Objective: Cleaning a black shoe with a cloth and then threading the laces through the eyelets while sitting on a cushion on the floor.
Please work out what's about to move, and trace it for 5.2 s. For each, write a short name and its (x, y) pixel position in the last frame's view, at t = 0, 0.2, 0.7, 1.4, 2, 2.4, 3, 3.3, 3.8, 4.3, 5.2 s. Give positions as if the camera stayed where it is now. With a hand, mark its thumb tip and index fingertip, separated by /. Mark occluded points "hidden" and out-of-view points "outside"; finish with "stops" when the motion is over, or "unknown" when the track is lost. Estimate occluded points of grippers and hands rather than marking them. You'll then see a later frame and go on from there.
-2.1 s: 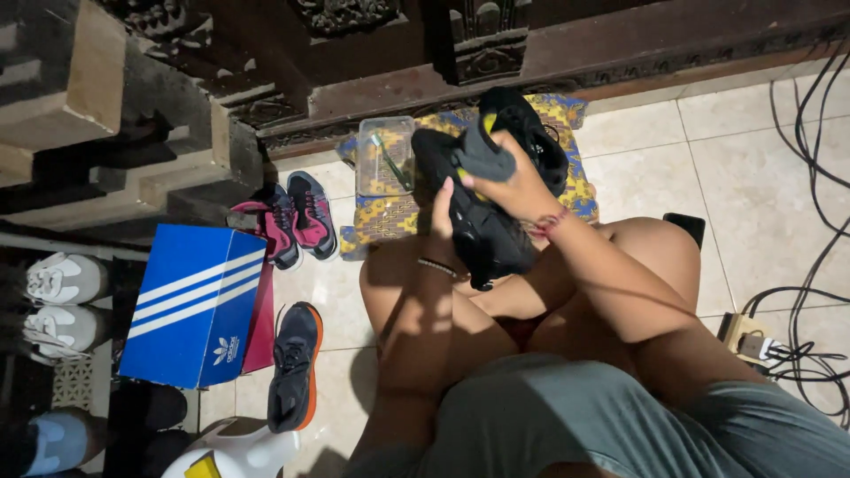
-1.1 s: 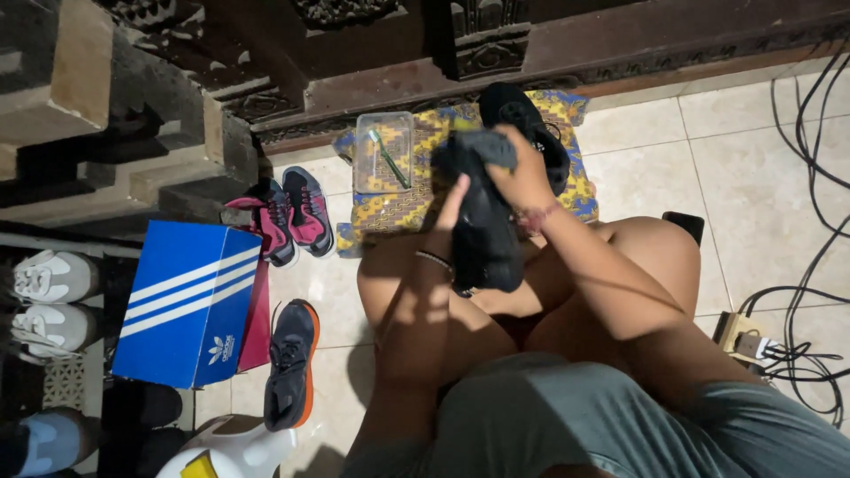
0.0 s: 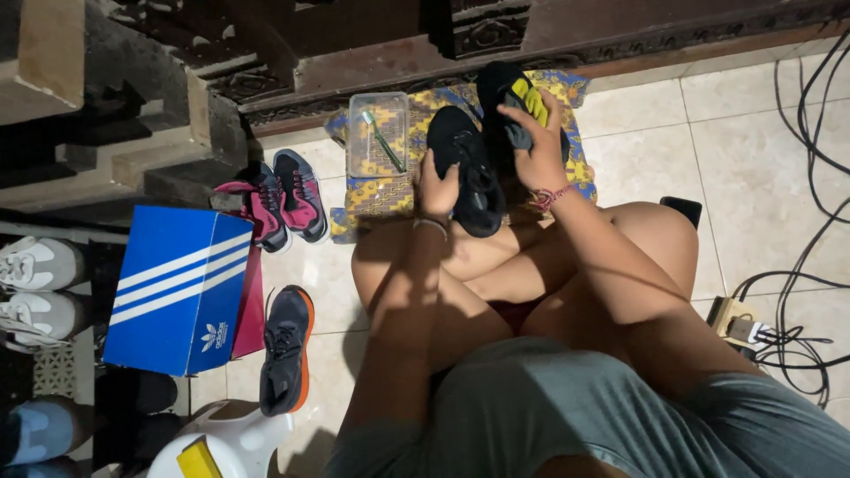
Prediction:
grey and yellow cloth: (523, 112) (524, 112) (499, 147) (503, 149) (527, 169) stops
left hand: (458, 167)/(431, 149) (485, 194)/(469, 159) (459, 168)/(462, 163) (470, 167)/(471, 150) (489, 173)/(484, 152) (478, 157)/(486, 164) (476, 155)/(482, 166) (476, 149)/(486, 149) (450, 147)/(460, 138) (492, 172)/(479, 152) (457, 164)/(473, 156)
right hand: (518, 135)/(503, 110) (525, 136)/(513, 132) (481, 187)/(488, 164) (483, 167)/(484, 157) (480, 148)/(485, 155) (506, 117)/(503, 111) (499, 139)/(486, 133) (522, 138)/(514, 113) (519, 123)/(519, 118) (498, 124)/(493, 114) (537, 140)/(524, 143)

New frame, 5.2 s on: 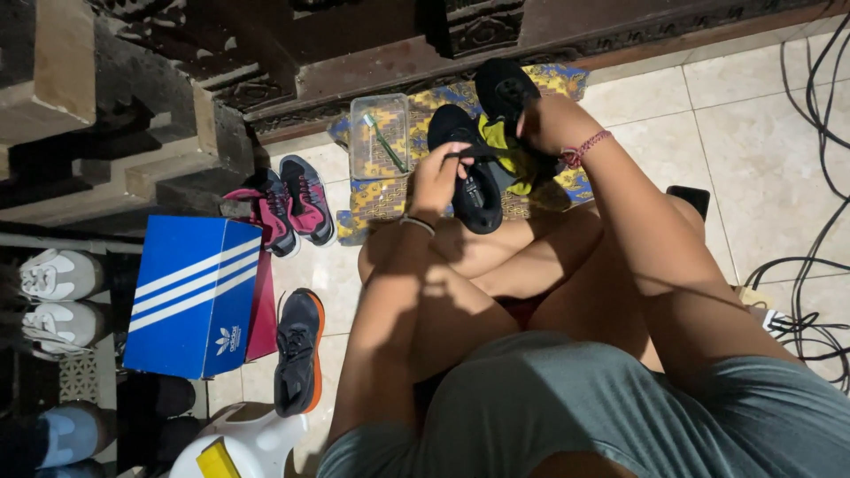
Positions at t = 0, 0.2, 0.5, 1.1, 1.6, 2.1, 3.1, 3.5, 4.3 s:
left hand: (453, 159)/(468, 150) (457, 153)/(463, 143) (465, 161)/(466, 147) (459, 161)/(469, 164) (467, 165)/(464, 167) (424, 190)/(432, 189) (442, 152)/(453, 149) (479, 155)/(481, 142) (462, 133)/(467, 139)
right hand: (532, 132)/(519, 136) (535, 168)/(531, 160) (543, 142)/(547, 136) (488, 141)/(475, 135) (491, 130)/(490, 138) (536, 114)/(554, 122) (495, 159)/(498, 160) (488, 145)/(494, 152) (479, 142)/(474, 137)

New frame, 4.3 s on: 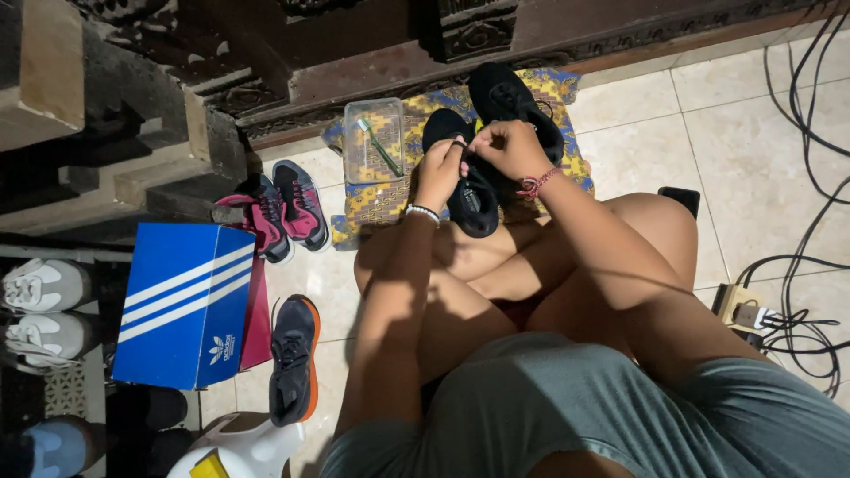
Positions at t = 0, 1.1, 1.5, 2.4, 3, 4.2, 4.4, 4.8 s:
black lace-up sneaker: (461, 171) (464, 174) (463, 174) (467, 164) (463, 163) (449, 157) (450, 157) (464, 161)
grey and yellow cloth: (499, 173) (499, 173) (499, 173) (499, 173) (499, 173) (514, 167) (530, 159) (516, 171)
left hand: (458, 140)/(463, 145) (464, 173)/(469, 171) (456, 187)/(448, 184) (445, 149)/(453, 156) (432, 159)/(439, 160) (463, 177)/(439, 181) (454, 177)/(440, 186) (473, 156)/(468, 170)
right hand: (476, 148)/(471, 144) (471, 154)/(477, 166) (497, 130)/(493, 139) (480, 162)/(491, 177) (495, 140)/(501, 157) (499, 179)/(495, 131) (533, 146)/(518, 115) (488, 164)/(501, 134)

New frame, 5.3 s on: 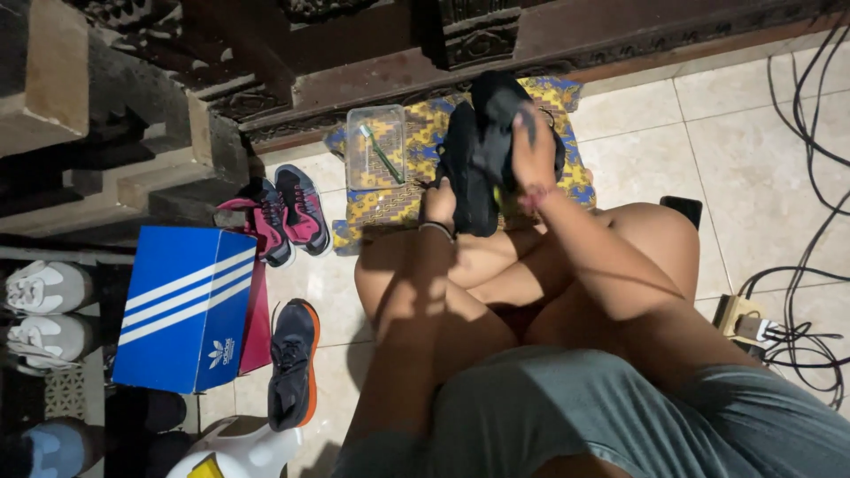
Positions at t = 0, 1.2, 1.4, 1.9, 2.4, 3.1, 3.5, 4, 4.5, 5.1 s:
black lace-up sneaker: (467, 170) (464, 163) (468, 159) (470, 162) (464, 158) (478, 175) (484, 183) (481, 181) (481, 182) (483, 202)
grey and yellow cloth: (499, 139) (486, 159) (501, 170) (519, 154) (483, 152) (478, 130) (472, 138) (492, 133) (490, 138) (492, 167)
left hand: (446, 177)/(444, 190) (481, 167)/(434, 180) (490, 167)/(442, 166) (481, 167)/(455, 159) (490, 166)/(471, 149) (502, 177)/(493, 152) (477, 167)/(456, 137) (479, 167)/(447, 127) (470, 156)/(444, 127) (459, 157)/(442, 149)
right hand: (514, 122)/(515, 108) (487, 154)/(487, 131) (495, 150)/(501, 146) (516, 108)/(521, 113) (485, 164)/(473, 137) (469, 151)/(463, 129) (473, 145)/(470, 116) (495, 146)/(479, 116) (482, 144)/(476, 112) (484, 142)/(477, 109)

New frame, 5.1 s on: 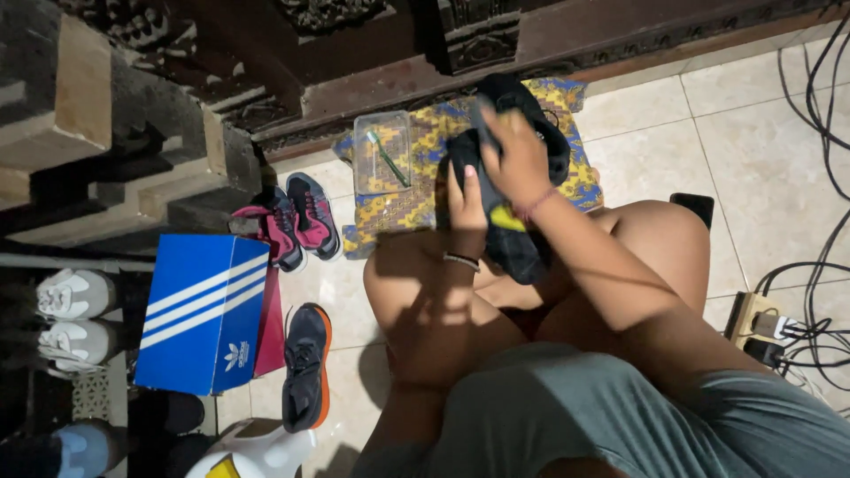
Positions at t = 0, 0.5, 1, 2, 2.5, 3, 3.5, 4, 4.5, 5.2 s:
black lace-up sneaker: (489, 207) (454, 184) (471, 187) (454, 171) (486, 190) (442, 158) (459, 159) (470, 176) (447, 174) (464, 177)
grey and yellow cloth: (494, 173) (484, 209) (521, 213) (494, 194) (512, 142) (484, 187) (487, 154) (476, 149) (482, 210) (482, 181)
left hand: (464, 164)/(448, 157) (415, 158)/(400, 158) (424, 168)/(416, 176) (446, 160)/(426, 159) (480, 162)/(475, 149) (452, 145)/(408, 157) (454, 151)/(434, 147) (463, 168)/(445, 164) (436, 160)/(420, 167) (459, 159)/(437, 167)
right hand: (488, 148)/(480, 117) (464, 226)/(479, 182) (469, 175)/(472, 138) (474, 201)/(486, 166) (504, 102)/(504, 107) (476, 193)/(476, 174) (478, 166)/(478, 145) (476, 168)/(469, 136) (480, 224)/(476, 192) (479, 197)/(484, 166)

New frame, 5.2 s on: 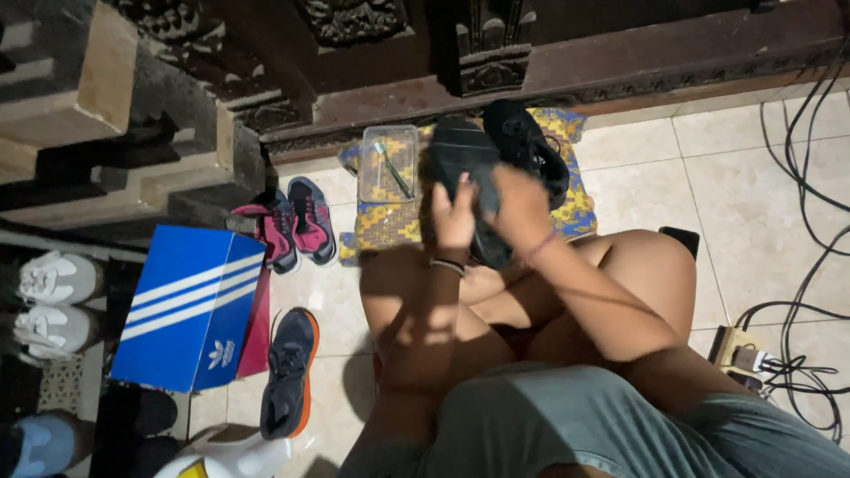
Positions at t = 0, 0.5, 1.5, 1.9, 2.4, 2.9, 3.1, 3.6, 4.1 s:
black lace-up sneaker: (471, 189) (461, 173) (487, 195) (458, 180) (454, 167) (462, 183) (458, 188) (488, 192) (473, 177)
grey and yellow cloth: (489, 194) (485, 228) (493, 187) (486, 208) (482, 223) (481, 227) (517, 226) (521, 177) (488, 232)
left hand: (469, 170)/(445, 177) (452, 161)/(437, 161) (477, 178)/(470, 176) (448, 173)/(441, 174) (441, 158)/(436, 157) (449, 176)/(448, 180) (434, 174)/(428, 182) (487, 172)/(475, 182) (462, 164)/(441, 164)
right hand: (484, 209)/(492, 180) (484, 247)/(478, 201) (493, 208)/(489, 164) (487, 223)/(481, 183) (480, 243)/(474, 197) (477, 236)/(471, 209) (508, 210)/(506, 188) (504, 181)/(507, 153) (476, 236)/(478, 207)

